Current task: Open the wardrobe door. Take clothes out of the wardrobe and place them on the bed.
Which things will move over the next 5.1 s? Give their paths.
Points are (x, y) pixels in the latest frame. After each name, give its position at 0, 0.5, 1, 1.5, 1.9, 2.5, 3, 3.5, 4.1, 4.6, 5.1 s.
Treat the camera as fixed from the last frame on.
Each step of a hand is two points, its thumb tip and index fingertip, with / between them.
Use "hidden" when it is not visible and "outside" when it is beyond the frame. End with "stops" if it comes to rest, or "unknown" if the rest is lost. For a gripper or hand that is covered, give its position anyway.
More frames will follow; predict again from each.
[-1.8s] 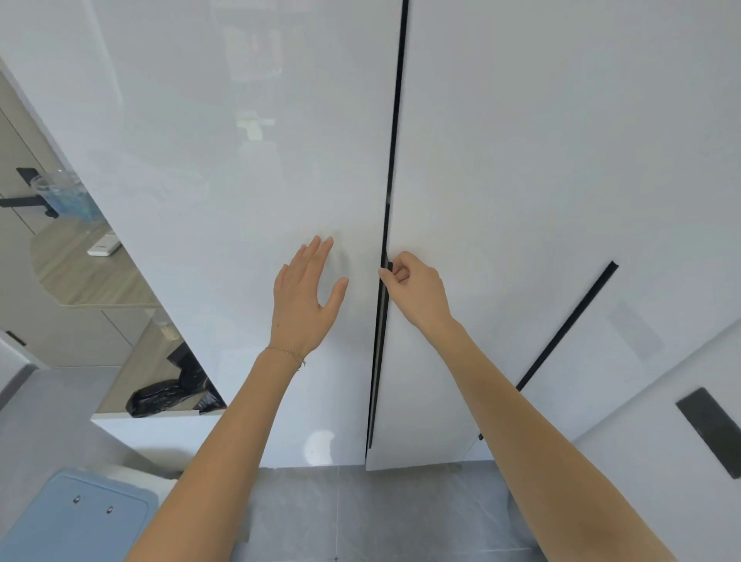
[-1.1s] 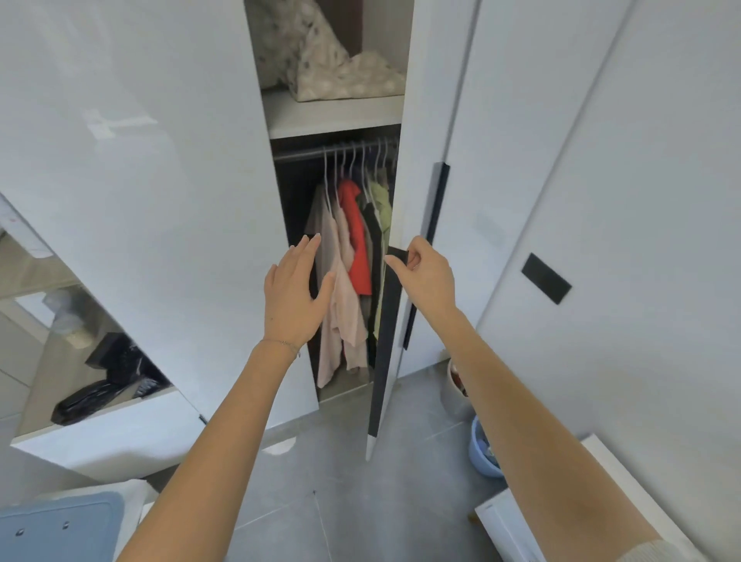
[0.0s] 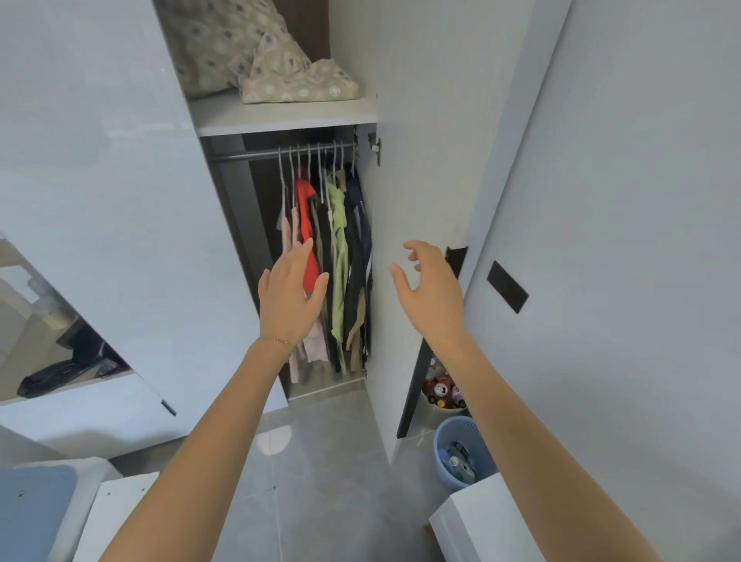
glossy white wardrobe door: (116, 197) (116, 197) (101, 169) (103, 188) (98, 210) (10, 279) outside (10, 360) stops
pale pink top on hanger: (286, 232) (286, 232) (286, 232) (286, 232) (286, 232) (286, 232) (286, 232) (286, 232) (286, 232) (267, 242) (257, 237)
left hand: (322, 270)/(310, 239) (215, 235)/(194, 211) (230, 182)/(179, 157) (217, 191)/(177, 163) (186, 244)/(135, 205) outside outside (145, 301)/(124, 272) (202, 245)/(187, 225) (206, 228)/(195, 212) (194, 227)/(186, 213)
right hand: (396, 264)/(407, 244) (266, 233)/(272, 211) (267, 218)/(269, 201) (254, 224)/(254, 209) (228, 271)/(230, 250) (114, 352)/(115, 322) (101, 363)/(101, 332) (209, 293)/(210, 271) (263, 245)/(268, 227) (276, 220)/(279, 227) (273, 215)/(270, 222)

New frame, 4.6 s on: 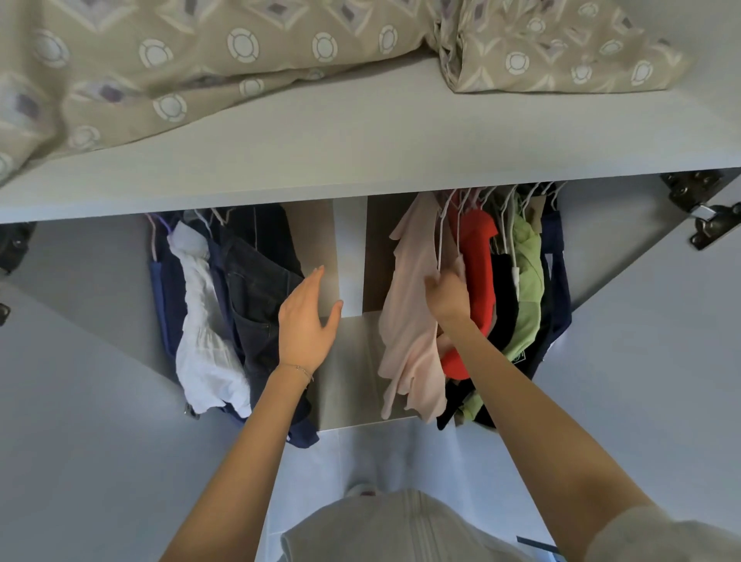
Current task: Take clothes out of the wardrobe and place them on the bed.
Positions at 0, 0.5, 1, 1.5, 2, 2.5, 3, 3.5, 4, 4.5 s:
pale pink top on hanger: (411, 307) (416, 323) (379, 336) (377, 338) (384, 336) (432, 425) (470, 529) (473, 363) outside hidden
black pleated skirt on hanger: (257, 290) (257, 290) (257, 290) (280, 315) (300, 338) (372, 383) (402, 452) (464, 507) outside outside
left hand: (338, 300)/(320, 268) (321, 299)/(308, 270) (255, 282)/(227, 263) (247, 246)/(237, 251) (277, 247)/(269, 268) (363, 313)/(342, 334) (421, 375)/(424, 392) (465, 415)/(467, 364) outside unknown
right hand: (431, 277)/(432, 286) (444, 288)/(446, 309) (406, 302)/(405, 322) (399, 294)/(401, 315) (400, 292)/(400, 315) (399, 331)/(392, 331) (428, 414)/(437, 398) (506, 533)/(508, 535) outside unknown

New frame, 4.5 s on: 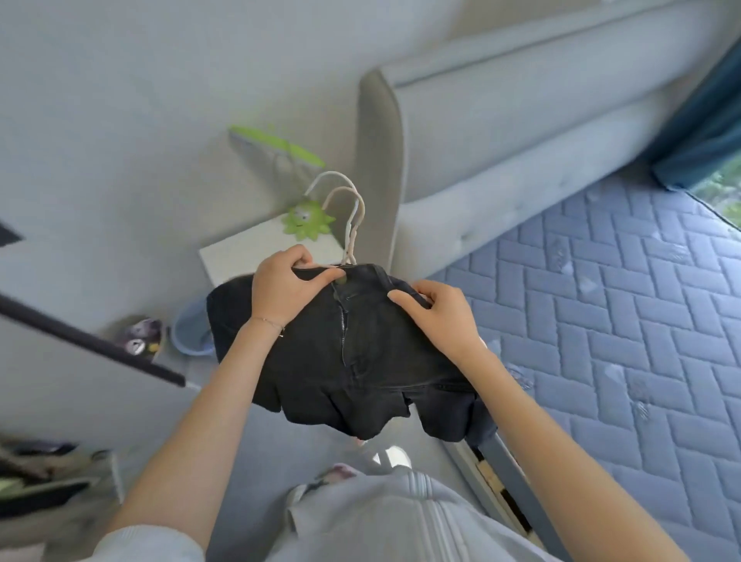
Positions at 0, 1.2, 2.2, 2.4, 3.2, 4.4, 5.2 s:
pale pink top on hanger: hidden (457, 342) (445, 357) stops
black pleated skirt on hanger: (347, 353) (521, 284) (486, 302) stops
left hand: (348, 267)/(310, 275) (557, 254)/(536, 255) (548, 233)/(543, 223) (527, 214)/(520, 202) (210, 327)/(170, 322) outside outside
right hand: (398, 289)/(419, 316) (575, 273)/(577, 286) (568, 254)/(582, 247) (555, 229)/(571, 219) (266, 298)/(248, 270) outside outside

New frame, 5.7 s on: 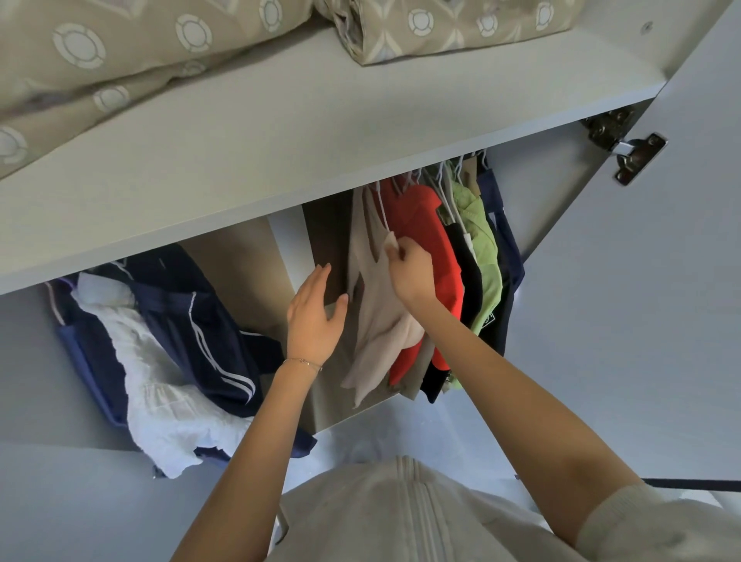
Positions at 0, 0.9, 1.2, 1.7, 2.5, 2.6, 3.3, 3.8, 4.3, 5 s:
beige knit sweater on hanger: (376, 307) (380, 360) (365, 358) (358, 340) (389, 354) (399, 366) (489, 483) outside outside outside
red shirt on hanger: (438, 261) (438, 261) (438, 261) (396, 269) (415, 281) (434, 291) (560, 448) outside outside hidden
left hand: (344, 294)/(328, 265) (343, 283)/(346, 275) (341, 285)/(343, 278) (340, 275)/(340, 270) (396, 273)/(398, 268) (411, 280)/(412, 275) (589, 428)/(571, 414) outside outside unknown
right hand: (393, 240)/(392, 265) (399, 291)/(399, 288) (428, 247)/(429, 224) (415, 220)/(423, 233) (428, 287)/(431, 303) (432, 300)/(442, 317) (603, 536)/outside outside outside unknown

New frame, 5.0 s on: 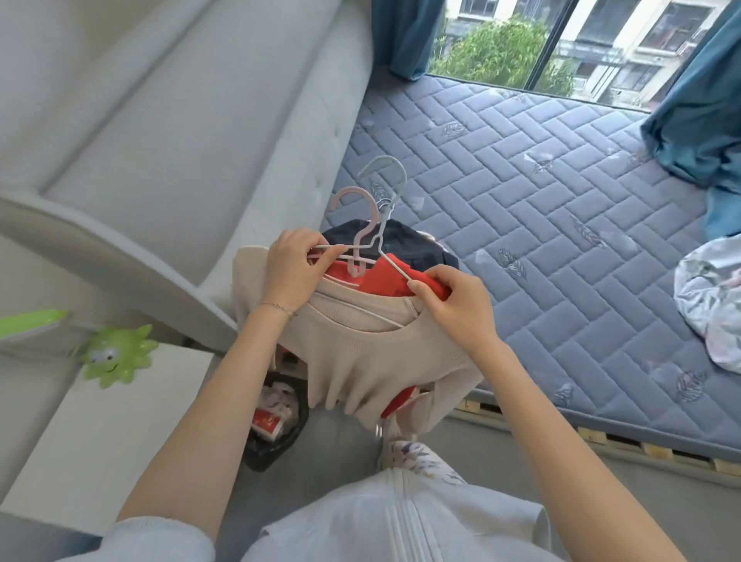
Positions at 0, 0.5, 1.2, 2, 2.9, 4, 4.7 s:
beige knit sweater on hanger: (359, 348) (393, 265) (382, 286) (376, 275) stops
red shirt on hanger: (380, 278) (405, 218) (393, 240) (402, 345) (402, 345) hidden hidden
left hand: (343, 245)/(323, 261) (378, 185)/(362, 201) (374, 213)/(366, 221) (336, 223)/(334, 214) outside unknown
right hand: (412, 282)/(418, 289) (429, 204)/(435, 210) (405, 226)/(406, 234) (375, 214)/(374, 202) (244, 524)/(199, 522) unknown

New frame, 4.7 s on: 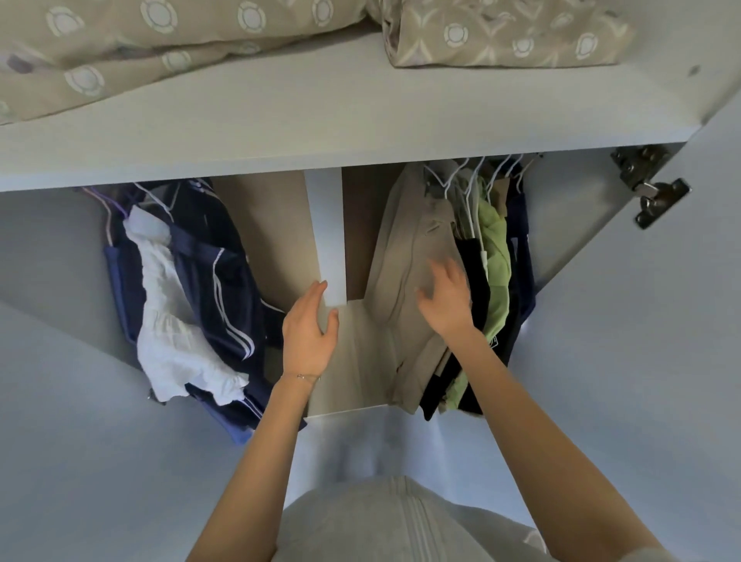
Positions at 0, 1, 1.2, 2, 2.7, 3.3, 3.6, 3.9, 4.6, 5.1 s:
khaki hooded jacket on hanger: (417, 272) (402, 301) (382, 311) (331, 336) (361, 331) (417, 329) (457, 380) (504, 454) outside outside
navy white-striped shorts on hanger: (220, 295) (220, 295) (220, 295) (235, 322) (284, 312) (347, 364) (381, 405) (435, 500) outside outside
left hand: (332, 308)/(322, 281) (278, 288)/(271, 263) (261, 282)/(251, 258) (208, 248)/(181, 238) (271, 258)/(266, 260) (373, 317)/(369, 327) (428, 373)/(424, 390) (478, 474)/(456, 476) outside outside
right hand: (423, 288)/(432, 258) (413, 238)/(412, 259) (378, 256)/(379, 278) (325, 280)/(330, 305) (338, 274)/(341, 293) (385, 333)/(383, 353) (415, 399)/(426, 421) (475, 511)/(484, 546) outside unknown

